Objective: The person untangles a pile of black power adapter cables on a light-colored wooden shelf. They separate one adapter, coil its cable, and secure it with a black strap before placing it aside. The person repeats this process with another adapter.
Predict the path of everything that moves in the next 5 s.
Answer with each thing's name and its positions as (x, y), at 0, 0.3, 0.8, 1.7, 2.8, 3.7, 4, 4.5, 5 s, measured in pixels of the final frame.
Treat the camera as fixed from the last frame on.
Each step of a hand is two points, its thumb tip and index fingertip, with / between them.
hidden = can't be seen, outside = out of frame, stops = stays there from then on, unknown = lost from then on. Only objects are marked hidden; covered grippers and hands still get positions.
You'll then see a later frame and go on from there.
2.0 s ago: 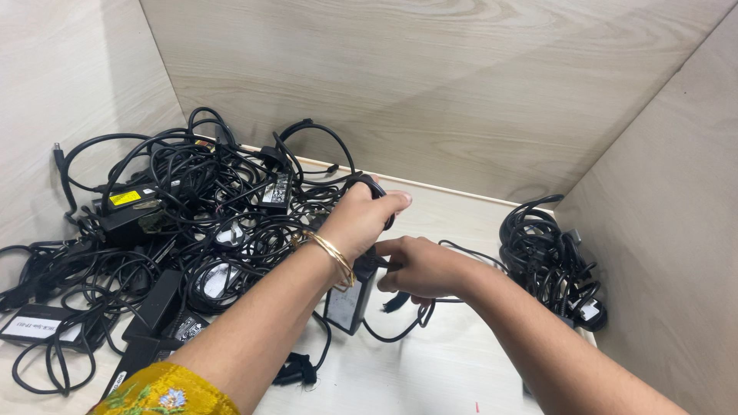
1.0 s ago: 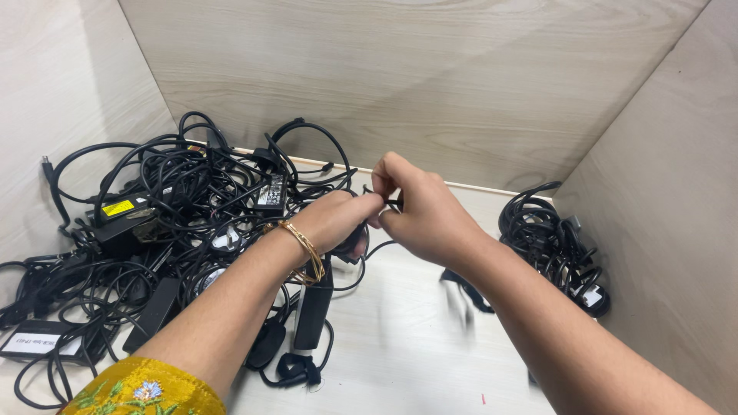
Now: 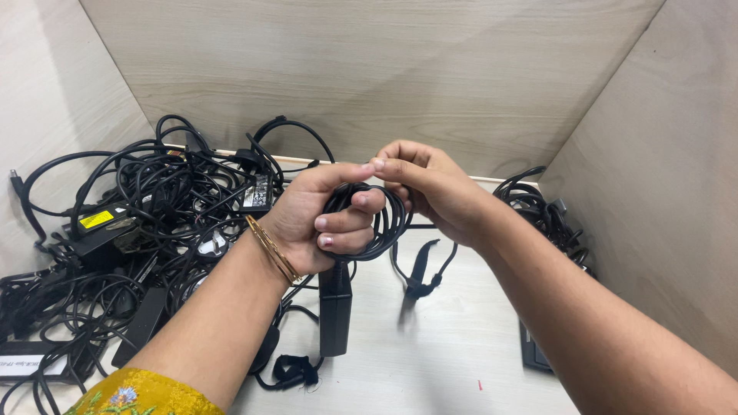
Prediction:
black power adapter with cable and strap: (336, 290) (352, 270) (323, 261) (226, 189) (235, 215) (222, 229) (223, 228) (238, 233) (249, 218)
left hand: (364, 164)/(353, 195) (328, 135)/(325, 163) (271, 124)/(281, 146) (228, 10)/(224, 28) (207, 50)/(220, 65) (287, 146)/(286, 160) (282, 134)/(280, 153) (265, 117)/(255, 146) (232, 81)/(238, 107)
right hand: (372, 158)/(374, 174) (393, 147)/(372, 179) (395, 167)/(389, 185) (348, 134)/(346, 141) (326, 142)/(353, 153) (284, 98)/(294, 105) (276, 104)/(295, 99) (297, 207)/(321, 163) (436, 145)/(428, 145)

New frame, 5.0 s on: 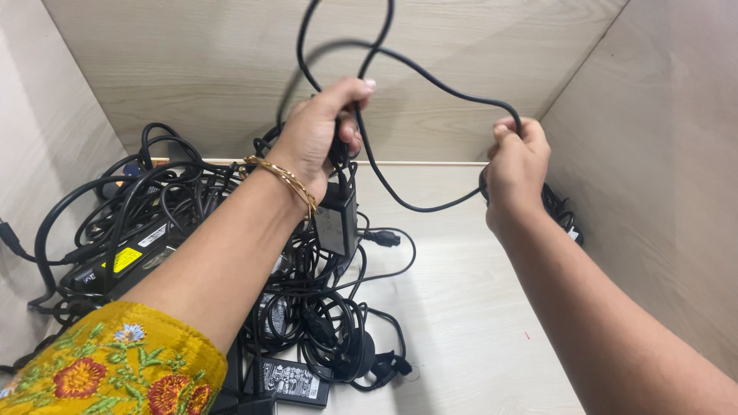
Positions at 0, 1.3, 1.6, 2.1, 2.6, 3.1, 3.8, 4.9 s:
black power adapter with cable and strap: (337, 219) (293, 247) (294, 251) (299, 252) (309, 254) (314, 252) (319, 245) (316, 250)
left hand: (364, 78)/(356, 104) (326, 117)/(344, 135) (303, 111)/(320, 130) (331, 114)/(350, 132) (343, 119)/(359, 142) (352, 126)/(368, 139) (329, 105)/(328, 139) (358, 114)/(383, 136)
right hand: (503, 134)/(496, 135) (388, 126)/(379, 138) (470, 148)/(462, 154) (426, 175)/(436, 154) (388, 103)/(385, 130) (402, 112)/(401, 118) (327, 91)/(322, 141) (341, 206)/(343, 223)

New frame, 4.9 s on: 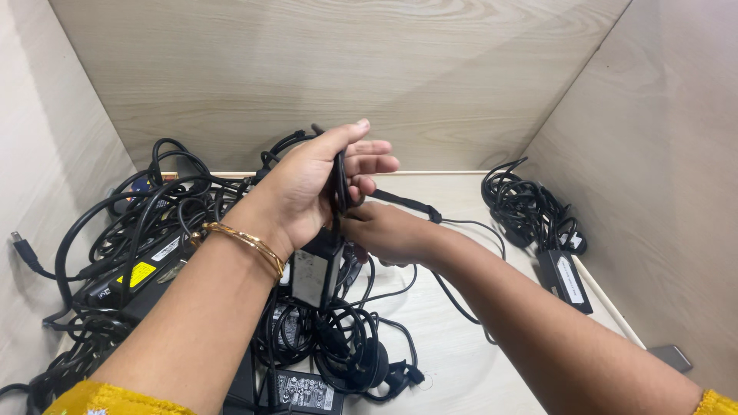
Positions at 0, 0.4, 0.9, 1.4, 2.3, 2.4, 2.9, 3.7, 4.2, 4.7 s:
black power adapter with cable and strap: (316, 263) (303, 264) (301, 267) (344, 280) (334, 317) (337, 326) (335, 325) (323, 318) (321, 322) (334, 328)
left hand: (361, 130)/(385, 151) (341, 126)/(351, 153) (348, 116)/(346, 175) (373, 114)/(407, 156) (345, 203)/(364, 220) (361, 212)/(381, 237) (344, 211)/(373, 218) (340, 206)/(351, 215) (344, 191)/(346, 239) (352, 180)/(382, 223)
right hand: (341, 218)/(342, 234) (335, 241)/(325, 222) (355, 193)/(344, 182) (370, 169)/(381, 152) (364, 187)/(365, 215) (365, 181)/(376, 214) (375, 198)/(356, 234) (351, 287)/(345, 280) (361, 245)/(352, 232) (366, 203)/(359, 193)

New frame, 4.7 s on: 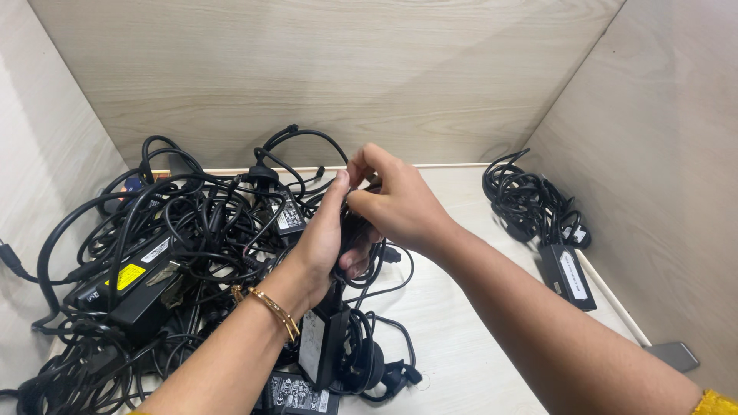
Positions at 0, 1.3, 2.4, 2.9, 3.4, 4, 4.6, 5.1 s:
black power adapter with cable and strap: (325, 329) (336, 333) (316, 319) (314, 318) (316, 319) (322, 322) (328, 326) (322, 326)
left hand: (341, 173)/(375, 218) (391, 212)/(372, 234) (313, 189)/(330, 195) (313, 184)/(333, 205) (323, 183)/(341, 211) (343, 183)/(363, 215) (386, 234)/(373, 253) (371, 196)/(369, 222)
right hand: (357, 198)/(350, 187) (372, 178)/(360, 217) (345, 307)/(347, 279) (361, 272)/(341, 269) (350, 224)/(346, 214) (367, 194)/(357, 178) (353, 184)/(365, 186) (369, 201)/(372, 202)

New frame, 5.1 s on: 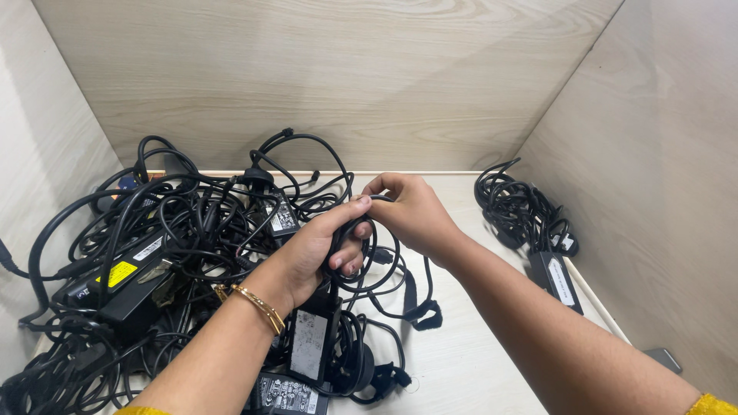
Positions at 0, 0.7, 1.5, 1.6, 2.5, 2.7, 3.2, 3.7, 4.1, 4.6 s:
left hand: (364, 199)/(362, 225) (362, 200)/(354, 230) (344, 186)/(336, 215) (319, 180)/(312, 206) (301, 180)/(296, 206) (287, 180)/(284, 200) (288, 181)/(280, 197) (304, 181)/(296, 200) (354, 202)/(361, 216) (358, 211)/(351, 224)
right hand: (363, 205)/(366, 206) (357, 194)/(360, 194) (365, 195)/(367, 191) (372, 206)/(373, 202) (396, 131)/(403, 158) (396, 182)/(407, 206) (402, 257)/(405, 268) (399, 208)/(402, 217) (397, 176)/(394, 200) (366, 202)/(366, 220)

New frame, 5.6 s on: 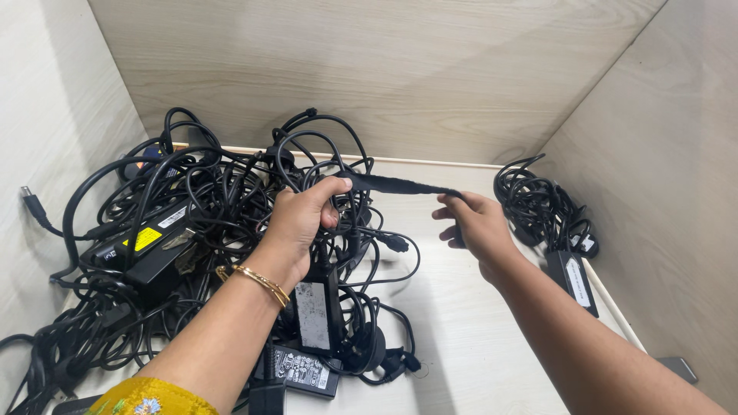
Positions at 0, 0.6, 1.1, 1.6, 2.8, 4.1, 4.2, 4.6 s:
black power adapter with cable and strap: (316, 302) (317, 305) (317, 305) (327, 303) stops
left hand: (345, 184)/(328, 208) (354, 186)/(342, 202) (303, 149)/(321, 192) (336, 164)/(334, 193) (353, 175)/(345, 211) (357, 199)/(358, 194) (355, 192)/(355, 191) (322, 168)/(344, 186)
right hand: (448, 200)/(439, 203) (357, 209)/(362, 220) (377, 227)/(372, 246) (414, 182)/(409, 198) (357, 262)/(362, 241) (364, 214)/(371, 221) (359, 224)/(369, 227) (383, 196)/(371, 212)

